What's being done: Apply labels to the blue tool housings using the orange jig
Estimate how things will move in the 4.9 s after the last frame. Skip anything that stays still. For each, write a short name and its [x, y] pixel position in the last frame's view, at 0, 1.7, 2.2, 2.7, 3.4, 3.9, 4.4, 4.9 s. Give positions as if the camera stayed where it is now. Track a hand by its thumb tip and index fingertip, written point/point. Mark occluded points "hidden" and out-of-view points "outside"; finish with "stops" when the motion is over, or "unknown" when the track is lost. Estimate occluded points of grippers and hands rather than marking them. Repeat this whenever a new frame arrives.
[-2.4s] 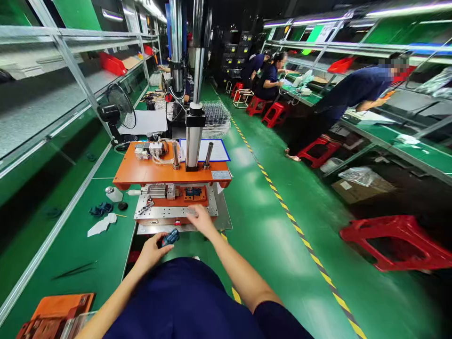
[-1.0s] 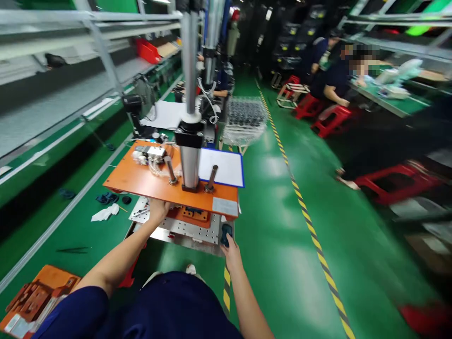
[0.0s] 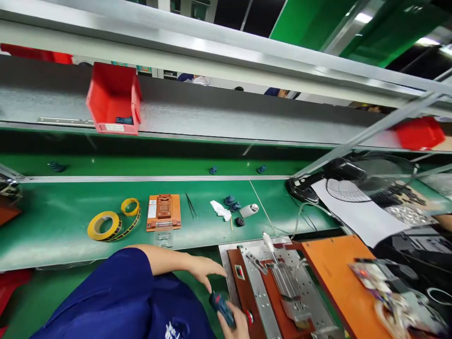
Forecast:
blue tool housing: [222, 308] [124, 163] stops
blue tool housing: [213, 170] hidden hidden [170, 206] [167, 205] stops
yellow label roll with loose strip: [105, 225] [105, 225] [105, 225] [105, 225] [105, 225] [105, 225] [105, 225] [110, 214]
orange jig with clear hinged lid: [164, 212] [167, 203] [158, 207] [158, 207] [158, 207] [164, 209] [167, 213] [167, 213]
left hand: [216, 296]/[224, 282] [154, 207]/[157, 205] [163, 224]/[162, 222] [161, 199]/[171, 202] [152, 216]/[152, 218] [152, 221]/[156, 224] [144, 218]/[139, 215] [126, 217]/[124, 212]

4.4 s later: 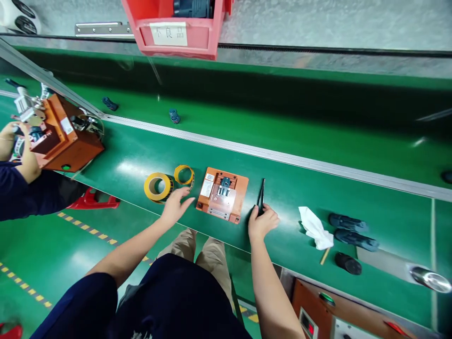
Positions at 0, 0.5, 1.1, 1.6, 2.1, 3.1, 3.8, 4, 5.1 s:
black tweezers: [261, 197] [261, 196] [263, 197] [277, 189] [238, 177] [217, 160] [251, 177] stops
left hand: [194, 200]/[189, 191] [176, 186]/[175, 178] [197, 148]/[194, 147] [194, 162]/[191, 158] [193, 170]/[191, 173] [195, 175]/[193, 177] [206, 167]/[197, 157] [208, 185]/[207, 175] [219, 215]/[225, 206]
right hand: [257, 207]/[263, 206] [261, 208]/[263, 207] [263, 208]/[264, 209] [270, 198]/[270, 196] [231, 178]/[230, 174] [209, 164]/[212, 163] [239, 180]/[240, 182] stops

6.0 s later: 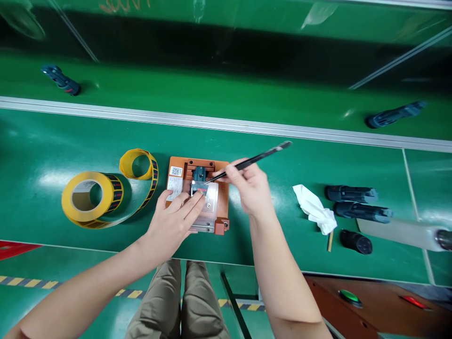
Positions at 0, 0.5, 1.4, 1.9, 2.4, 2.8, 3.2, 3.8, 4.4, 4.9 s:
blue tool housing: [199, 179] [199, 179] [199, 183] [198, 183] [210, 306] hidden hidden hidden hidden hidden
black tweezers: [249, 162] [255, 180] [261, 187] stops
left hand: [195, 228]/[206, 199] [193, 262]/[199, 269] [182, 246]/[187, 229] [180, 244]/[187, 227] outside/[185, 270] unknown
right hand: [232, 166]/[232, 167] [253, 189]/[255, 185] [208, 200]/[195, 194] [192, 197]/[204, 183] outside unknown

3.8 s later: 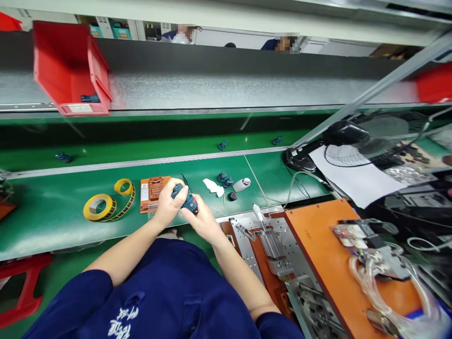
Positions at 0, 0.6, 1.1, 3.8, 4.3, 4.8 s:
blue tool housing: [185, 198] [196, 187] [206, 187] [263, 311] [265, 323] [248, 291]
left hand: [186, 187]/[185, 189] [198, 189]/[200, 176] [198, 178]/[205, 177] unknown
right hand: [183, 208]/[184, 199] [194, 200]/[201, 186] [194, 196]/[208, 193] [258, 311]/[261, 307] [265, 324]/[262, 324] [256, 309]/[259, 308]

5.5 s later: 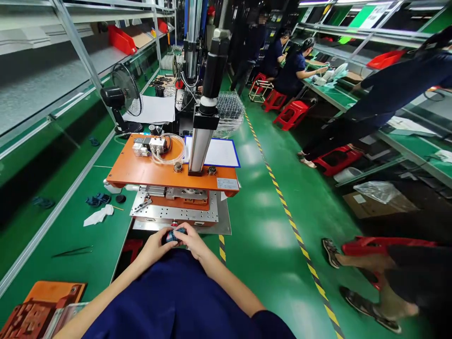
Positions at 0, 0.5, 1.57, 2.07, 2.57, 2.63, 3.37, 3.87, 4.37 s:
blue tool housing: [191, 192] [195, 197] [227, 211] [194, 232] [155, 257] [140, 260] outside outside outside
blue tool housing: [174, 235] [170, 221] [193, 198] [197, 199] hidden hidden hidden hidden hidden
blue tool housing: [42, 202] [42, 202] [42, 202] [42, 202] [42, 202] [42, 202] [42, 202] [42, 202] [35, 225]
left hand: [175, 242]/[175, 230] [172, 227]/[169, 218] [190, 197]/[186, 193] [131, 205]/[133, 208] [148, 263]/[145, 247] [142, 270]/[140, 251] outside outside outside/[19, 225]
right hand: [173, 231]/[177, 231] [196, 200]/[196, 195] [226, 215]/[224, 215] unknown

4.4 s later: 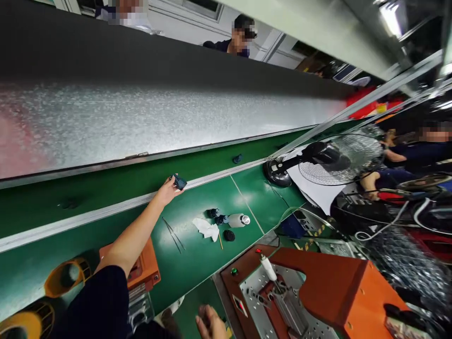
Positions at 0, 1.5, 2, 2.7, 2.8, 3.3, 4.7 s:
blue tool housing: [179, 182] [127, 262] stops
black tweezers: [173, 234] [173, 234] [173, 230] [127, 246] [106, 257] [94, 256] [143, 242]
yellow label roll with loose strip: [21, 326] [21, 326] outside outside outside outside outside
orange jig with clear hinged lid: [138, 266] [131, 273] stops
left hand: [174, 174]/[179, 176] outside/[114, 316] [89, 267]/[84, 262] [64, 298]/[62, 299] [63, 301]/[62, 303] [66, 291]/[70, 288] [133, 303]/[134, 286]
right hand: [195, 310]/[195, 311] [152, 250]/[153, 235] [178, 241]/[180, 238] [112, 267]/[115, 258] [92, 274]/[96, 264] [79, 276]/[87, 265] [132, 258]/[135, 253]

